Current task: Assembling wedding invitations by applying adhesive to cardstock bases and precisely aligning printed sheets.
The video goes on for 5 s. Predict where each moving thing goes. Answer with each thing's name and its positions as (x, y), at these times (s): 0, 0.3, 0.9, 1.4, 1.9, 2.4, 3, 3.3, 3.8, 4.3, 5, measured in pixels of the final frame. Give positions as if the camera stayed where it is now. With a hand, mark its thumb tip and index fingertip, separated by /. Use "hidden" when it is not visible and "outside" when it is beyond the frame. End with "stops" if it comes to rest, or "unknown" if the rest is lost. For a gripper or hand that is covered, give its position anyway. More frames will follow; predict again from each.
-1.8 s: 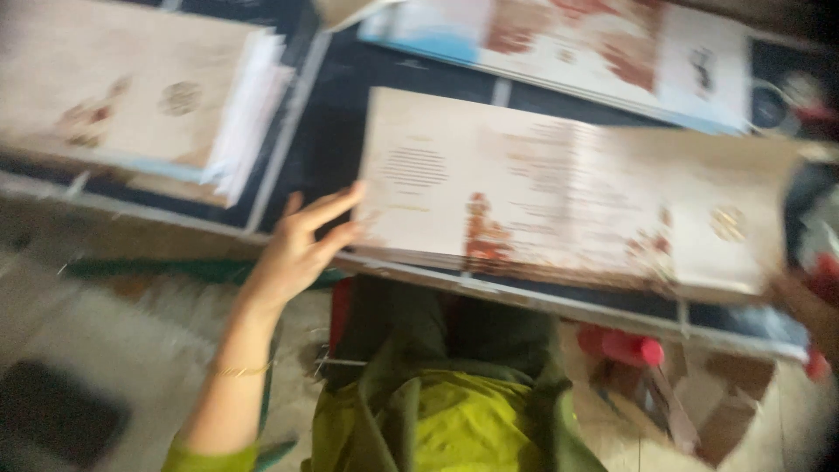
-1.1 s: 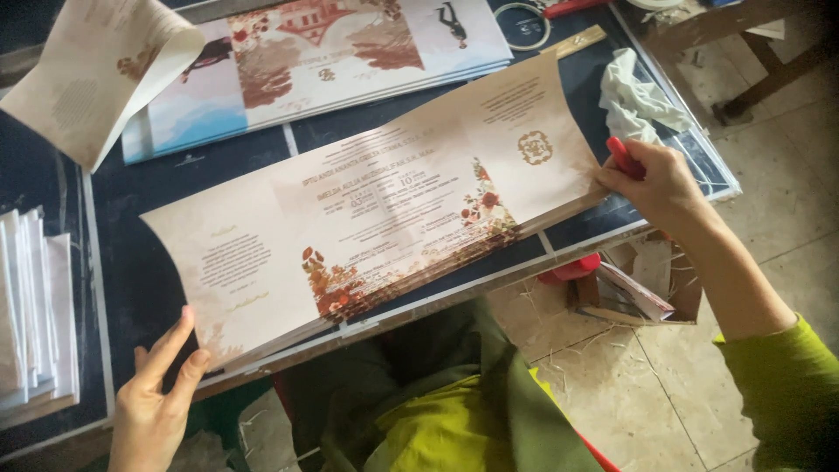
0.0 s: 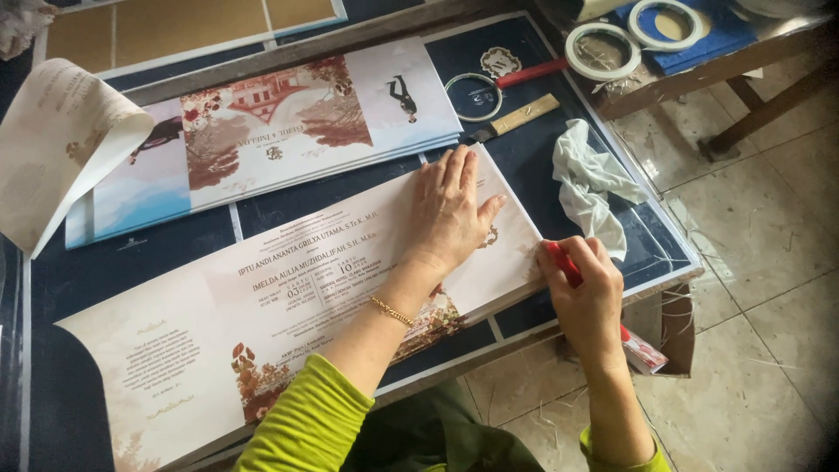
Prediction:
cream floral printed invitation sheet: (321, 291) (322, 289) (348, 278) (324, 302) stops
red creasing tool: (566, 265) (568, 260) (504, 263) (453, 265) (259, 297) (277, 353) (253, 345) (297, 458) (252, 423) (204, 384) (498, 329)
left hand: (506, 197)/(475, 155) (481, 215)/(453, 165) (186, 321)/(157, 283) (174, 325)/(154, 288) (163, 324)/(149, 287) (160, 324)/(147, 286) (160, 326)/(148, 287) (161, 324)/(150, 286) (163, 326)/(148, 282) (180, 320)/(169, 281) (437, 339)/(406, 286)
right hand: (545, 253)/(548, 249) (547, 255)/(553, 257) (575, 299)/(573, 249) (467, 285)/(467, 266) (219, 256)/(227, 246) (225, 300)/(233, 294) (208, 294)/(208, 287) (245, 378)/(257, 372) (318, 212)/(328, 202) (235, 401)/(212, 385) (437, 252)/(450, 250)

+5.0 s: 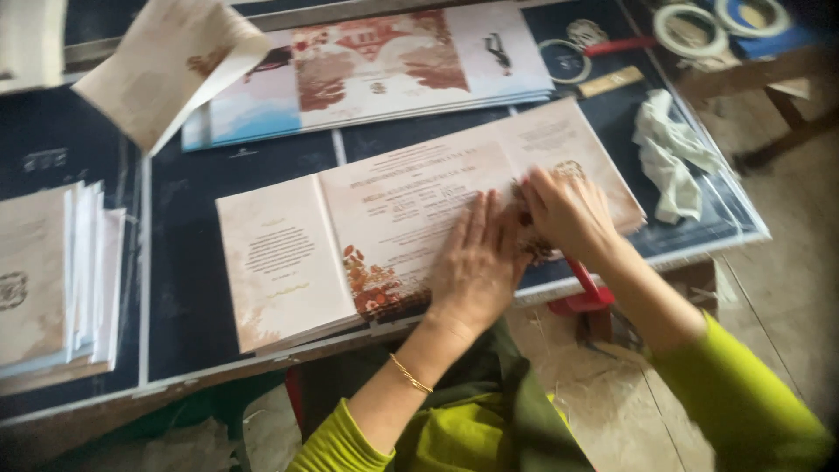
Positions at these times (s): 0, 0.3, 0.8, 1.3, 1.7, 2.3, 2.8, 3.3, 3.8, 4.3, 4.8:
red creasing tool: (577, 266) (542, 199) (532, 179) (564, 247) (572, 270) hidden hidden hidden hidden hidden hidden
left hand: (530, 261)/(513, 207) (530, 259)/(512, 212) (532, 262)/(514, 219) (525, 264)/(504, 215) (340, 248)/(311, 208) (255, 242)/(234, 210) (244, 243)/(221, 204) (245, 251)/(221, 210) (248, 246)/(226, 206) (233, 253)/(215, 214) (191, 271)/(181, 244)
right hand: (527, 193)/(538, 192) (497, 142)/(509, 147) (490, 124)/(501, 123) (524, 181)/(540, 191) (527, 200)/(545, 211) (288, 202)/(278, 193) (393, 188)/(391, 179) (548, 132)/(551, 126) (524, 225)/(514, 214) (366, 256)/(334, 232) (323, 292)/(321, 279)

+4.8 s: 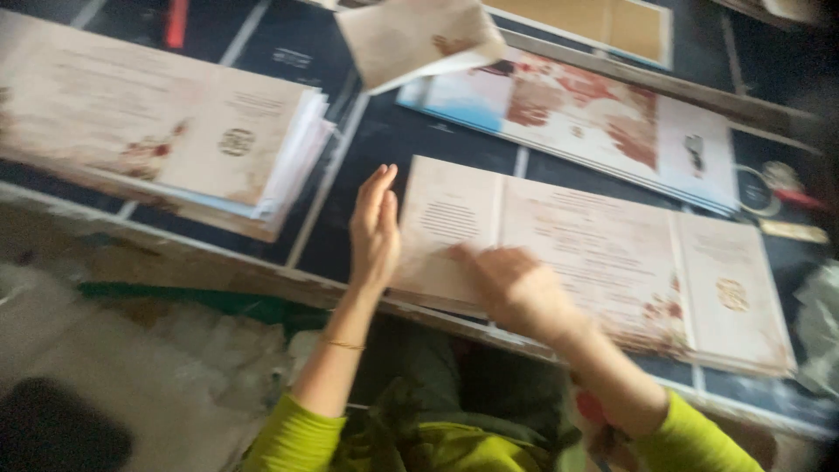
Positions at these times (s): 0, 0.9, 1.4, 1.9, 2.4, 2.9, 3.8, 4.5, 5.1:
red creasing tool: hidden (833, 287) (717, 264) (668, 245) (491, 282) (800, 355) (612, 220) (687, 252) (469, 250)
white wiping cloth: (821, 328) (828, 334) (695, 244) (606, 244) (507, 245) (820, 350) (622, 199) (703, 278) (407, 200)
left hand: (389, 193)/(395, 168) (359, 228)/(365, 201) (429, 215)/(419, 179) (419, 212)/(422, 181) (421, 210)/(422, 180) (418, 216)/(421, 186) (410, 211)/(416, 181) (393, 205)/(409, 186) (369, 192)/(365, 158)
right hand: (483, 268)/(484, 257) (797, 299)/(824, 298) (659, 223)/(671, 222) (616, 191)/(628, 199) (475, 256)/(482, 253) (770, 305)/(784, 320) (570, 199)/(584, 188) (677, 253)/(686, 244) (404, 230)/(418, 210)

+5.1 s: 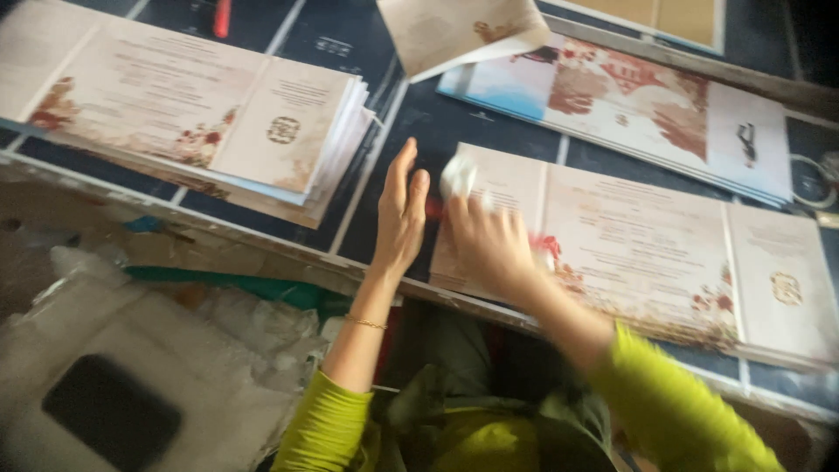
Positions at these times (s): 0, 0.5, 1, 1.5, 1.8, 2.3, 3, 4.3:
red creasing tool: (518, 236) (821, 311) (686, 210) (624, 247) (643, 303) (668, 294) outside outside
white wiping cloth: (465, 184) (821, 252) (718, 219) (615, 186) (627, 239) (652, 223) outside outside
illustrated invitation cover with brown cardboard backing: (627, 102) (627, 102) (627, 102) (627, 102) (627, 102) (627, 102) (627, 102) (595, 228)
left hand: (421, 178)/(417, 144) (458, 192)/(460, 165) (454, 192)/(458, 167) (467, 194)/(472, 168) (464, 197)/(471, 174) (469, 197)/(475, 171) (492, 170)/(514, 139) (651, 119)/(682, 113)
right hand: (452, 216)/(466, 197) (746, 238)/(769, 238) (628, 180)/(637, 162) (566, 204)/(582, 198) (602, 266)/(608, 257) (591, 248)/(603, 243) outside outside

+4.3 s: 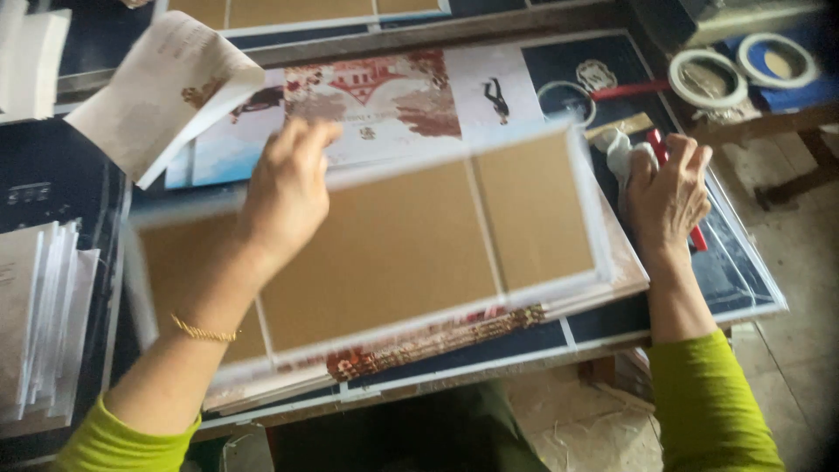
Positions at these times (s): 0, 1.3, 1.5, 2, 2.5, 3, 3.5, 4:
red creasing tool: (678, 194) (628, 190) hidden hidden hidden hidden hidden hidden
illustrated invitation cover with brown cardboard backing: (374, 256) (384, 282) (336, 300) (311, 322) (293, 348) (297, 361) (313, 363) (311, 363)
tan-handled blade: (620, 127) (620, 127) (620, 127) (601, 139) (600, 106) (537, 101) (431, 192) (431, 199)
left hand: (310, 157)/(336, 138) (407, 297)/(410, 247) (357, 308)/(361, 256) (284, 307)/(266, 248) (383, 299)/(386, 238) (427, 268)/(411, 211) (425, 272)/(400, 212) (423, 268)/(399, 213)
right hand: (646, 155)/(670, 144) (617, 206)/(627, 194) (632, 154)/(624, 149) (614, 154)/(611, 127) (603, 127)/(611, 107) (546, 115)/(534, 105) (426, 217)/(420, 207) (418, 213)/(415, 213)

